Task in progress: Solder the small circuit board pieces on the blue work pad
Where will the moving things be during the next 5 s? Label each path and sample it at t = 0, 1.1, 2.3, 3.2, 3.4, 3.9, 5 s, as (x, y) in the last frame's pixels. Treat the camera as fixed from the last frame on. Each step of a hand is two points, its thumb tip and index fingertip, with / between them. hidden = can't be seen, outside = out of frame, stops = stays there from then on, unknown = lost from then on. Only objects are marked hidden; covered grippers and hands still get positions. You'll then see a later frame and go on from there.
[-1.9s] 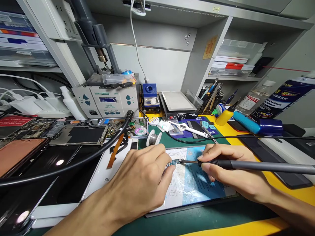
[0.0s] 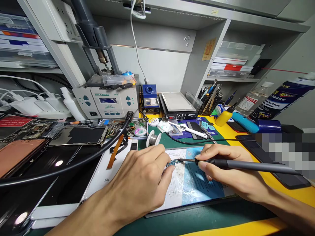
grey soldering iron: (234, 164) (234, 164) (235, 163) (237, 163) (237, 164) (234, 158) (229, 155)
right hand: (199, 161)/(199, 164) (201, 163)/(199, 165) (198, 160)/(198, 162) (203, 161)/(202, 164) (203, 161)/(203, 164) (201, 154)/(205, 159) (196, 152)/(208, 163)

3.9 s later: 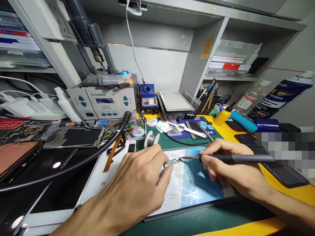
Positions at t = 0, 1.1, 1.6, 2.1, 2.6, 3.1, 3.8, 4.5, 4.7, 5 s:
grey soldering iron: (233, 159) (229, 155) (231, 159) (232, 143) (228, 152) (229, 154) stops
right hand: (200, 155)/(204, 160) (195, 153)/(207, 163) (196, 154)/(205, 164) (202, 145)/(209, 153) (197, 154)/(205, 159) (199, 155)/(205, 160) stops

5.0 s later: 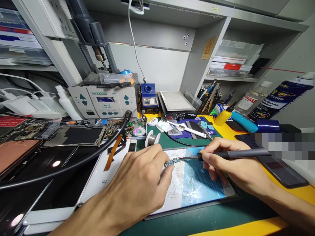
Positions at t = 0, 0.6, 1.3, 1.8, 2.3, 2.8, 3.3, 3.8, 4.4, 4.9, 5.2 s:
grey soldering iron: (230, 155) (230, 155) (232, 157) (234, 160) (235, 160) (235, 159) (242, 173) (241, 177) (239, 186) (238, 189) (237, 191)
left hand: (167, 165)/(168, 167) (167, 165)/(168, 167) (167, 164)/(168, 167) (166, 164)/(168, 166) (166, 162)/(169, 163) (166, 162)/(169, 162) (167, 163)/(169, 165) (169, 165)/(170, 166) (175, 169)/(173, 173) (176, 169)/(172, 175) (176, 170)/(172, 179)
right hand: (200, 153)/(206, 161) (200, 154)/(206, 160) (199, 157)/(207, 160) (202, 160)/(204, 162) (202, 160)/(205, 161) (201, 160)/(205, 161) (203, 164)/(204, 168) (204, 168)/(204, 171) (206, 174)/(203, 177) (205, 174)/(200, 177) (205, 177)/(200, 178)

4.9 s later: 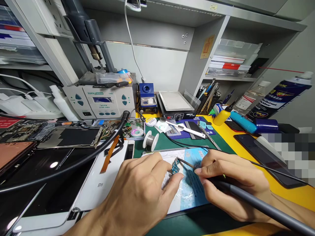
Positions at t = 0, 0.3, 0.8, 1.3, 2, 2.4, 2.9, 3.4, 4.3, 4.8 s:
grey soldering iron: (238, 192) (237, 193) (237, 192) (234, 159) (231, 157) (231, 157) (230, 150) (230, 153) (233, 148) (232, 144)
left hand: (175, 171)/(170, 177) (174, 172)/(170, 181) (173, 172)/(169, 181) (168, 170)/(168, 176) (167, 168)/(168, 175) (167, 169)/(168, 176) (167, 166)/(167, 174) (166, 165)/(167, 173) (165, 167)/(167, 172) (165, 164)/(171, 165)
right hand: (204, 176)/(199, 179) (204, 179)/(199, 181) (205, 179)/(200, 181) (203, 155)/(205, 159) (201, 155)/(204, 161) (200, 155)/(204, 162) (202, 151)/(206, 156) (200, 155)/(203, 159) (206, 149)/(206, 152) (202, 148)/(205, 151)

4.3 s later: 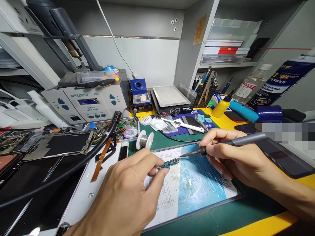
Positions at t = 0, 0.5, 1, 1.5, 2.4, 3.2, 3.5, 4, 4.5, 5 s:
grey soldering iron: (233, 143) (232, 139) (231, 136) (227, 126) (224, 130) (220, 130) stops
left hand: (160, 169)/(163, 174) (160, 166)/(167, 167) (157, 164)/(166, 164) (158, 165)/(164, 167) (159, 165)/(167, 164) (160, 166)/(165, 169) stops
right hand: (203, 146)/(203, 149) (199, 145)/(203, 148) (201, 149)/(205, 148) (195, 140)/(201, 145) (200, 139)/(200, 143) (191, 140)/(202, 154) (191, 139)/(202, 154) (191, 144)/(202, 149) stops

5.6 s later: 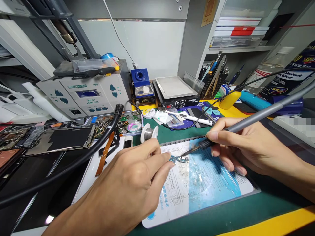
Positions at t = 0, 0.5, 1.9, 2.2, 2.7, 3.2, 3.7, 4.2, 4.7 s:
grey soldering iron: (242, 125) (242, 125) (245, 128) stops
right hand: (205, 142)/(217, 143) (205, 143)/(218, 144) (208, 141)/(216, 147) (209, 139)/(215, 145) (209, 144)/(216, 146) (208, 146)/(214, 145) (209, 148)/(215, 147) (209, 146)/(214, 147) (208, 141)/(217, 146)

